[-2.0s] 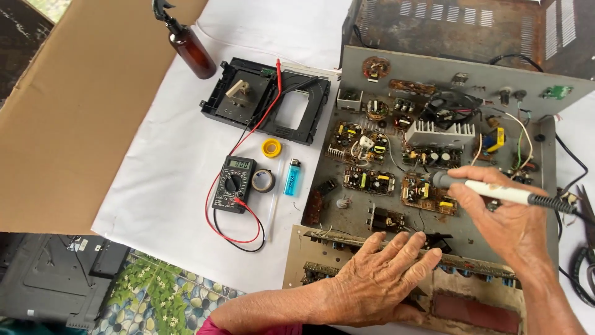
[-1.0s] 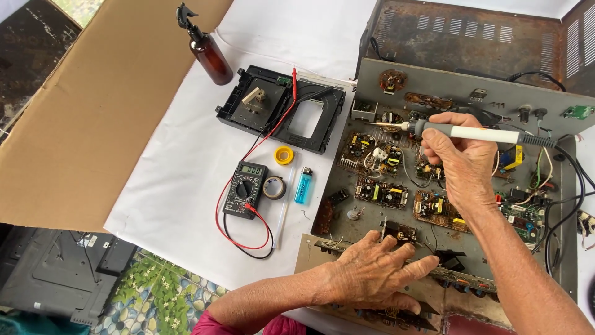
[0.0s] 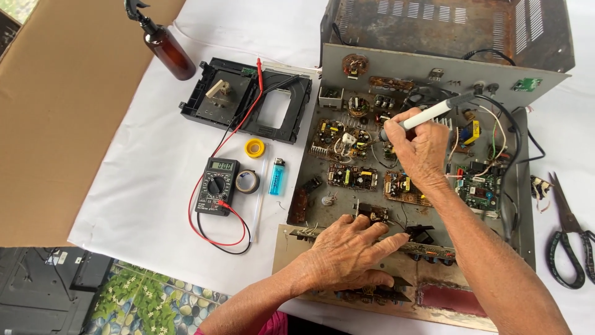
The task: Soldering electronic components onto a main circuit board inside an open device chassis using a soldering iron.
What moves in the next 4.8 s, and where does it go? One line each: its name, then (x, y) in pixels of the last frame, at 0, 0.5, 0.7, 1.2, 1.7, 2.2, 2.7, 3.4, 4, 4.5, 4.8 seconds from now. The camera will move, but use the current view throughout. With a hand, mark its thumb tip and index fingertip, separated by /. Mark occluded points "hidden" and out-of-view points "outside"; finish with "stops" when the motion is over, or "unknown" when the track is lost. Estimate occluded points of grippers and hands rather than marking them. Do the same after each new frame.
white and grey soldering iron: (418, 119) (408, 122) (407, 123) (407, 123) (419, 120) (419, 119) (419, 120) (420, 120) (408, 125) stops

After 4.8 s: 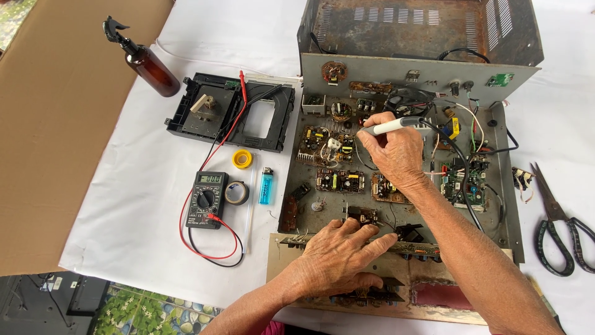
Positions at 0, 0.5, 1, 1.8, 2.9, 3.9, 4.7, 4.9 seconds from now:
white and grey soldering iron: (385, 128) (389, 125) (388, 125) (388, 127) (388, 126) (402, 120) (396, 124) (393, 125)
left hand: (380, 284)/(394, 235) (381, 285)/(394, 234) (381, 285)/(393, 235) (363, 235)/(370, 196) (324, 151)/(325, 133) (328, 149)/(324, 134) (331, 148)/(333, 136) (331, 147)/(332, 138)
right hand: (362, 131)/(367, 127) (365, 127)/(371, 126) (364, 127)/(369, 126) (364, 128)/(369, 127) (364, 128)/(371, 125) (374, 118)/(380, 118) (368, 125)/(375, 123) (367, 127)/(374, 124)

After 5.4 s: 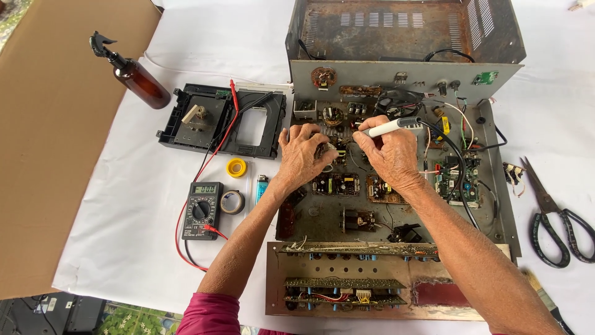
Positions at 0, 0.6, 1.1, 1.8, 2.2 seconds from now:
left hand: (333, 151)/(326, 145) (333, 158)/(328, 149) (331, 156)/(327, 144) (333, 153)/(329, 137) (347, 151)/(346, 131)

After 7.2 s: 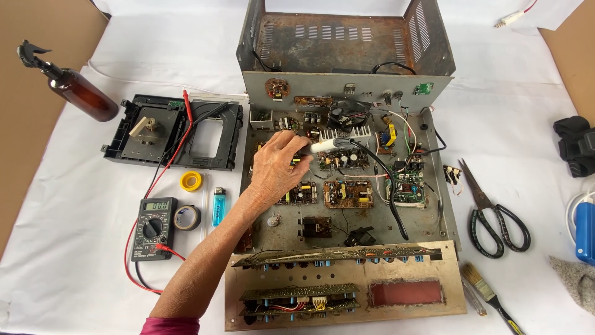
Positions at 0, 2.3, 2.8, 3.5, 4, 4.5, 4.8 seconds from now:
white and grey soldering iron: (324, 146) (324, 147) (324, 145) (338, 132) (321, 121) (307, 116) (304, 120)
left hand: (307, 154)/(308, 147) (308, 155)/(310, 146) (309, 154)/(309, 145) (316, 139)/(316, 131) (293, 135)/(294, 126) (265, 171)/(260, 160) (261, 179)/(259, 171)

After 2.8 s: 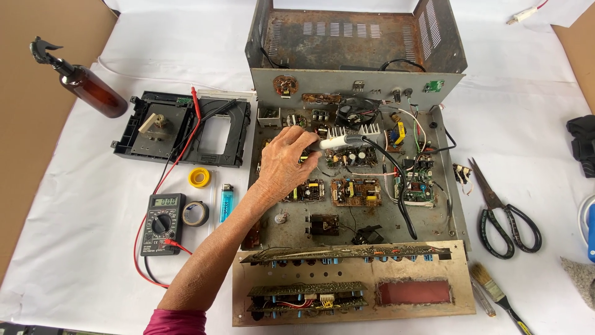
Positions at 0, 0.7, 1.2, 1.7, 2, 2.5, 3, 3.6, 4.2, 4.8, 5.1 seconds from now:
white and grey soldering iron: (332, 142) (346, 129) (329, 118) (315, 113) (312, 118) (316, 122) (302, 135) (301, 138) (302, 136) (305, 134) (306, 134)
left hand: (316, 151)/(317, 143) (323, 136)/(324, 128) (300, 133)/(301, 123) (272, 168)/(267, 158) (268, 176)/(265, 168) (267, 174)/(265, 171) (268, 182)/(266, 167) (267, 185)/(266, 164) (268, 186)/(266, 166) stops

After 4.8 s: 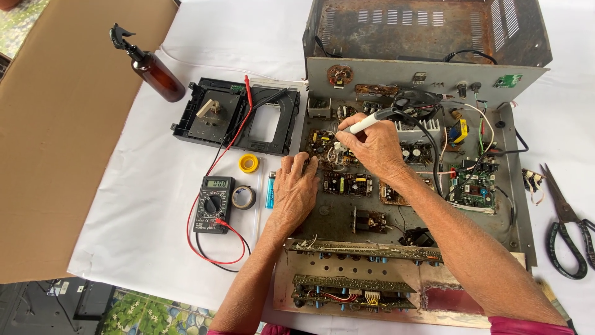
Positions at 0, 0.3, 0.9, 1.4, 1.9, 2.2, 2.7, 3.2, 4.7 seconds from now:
white and grey soldering iron: (361, 126) (362, 126) (361, 125) (361, 127) (364, 125) (365, 125) (354, 136) stops
right hand: (338, 133)/(343, 130) (339, 134)/(343, 131) (339, 133)/(344, 130) (339, 135)/(342, 132) (341, 134)/(344, 131) (342, 133)/(345, 131) (335, 144)/(339, 139) (328, 142)/(328, 136) (329, 142)/(331, 133)

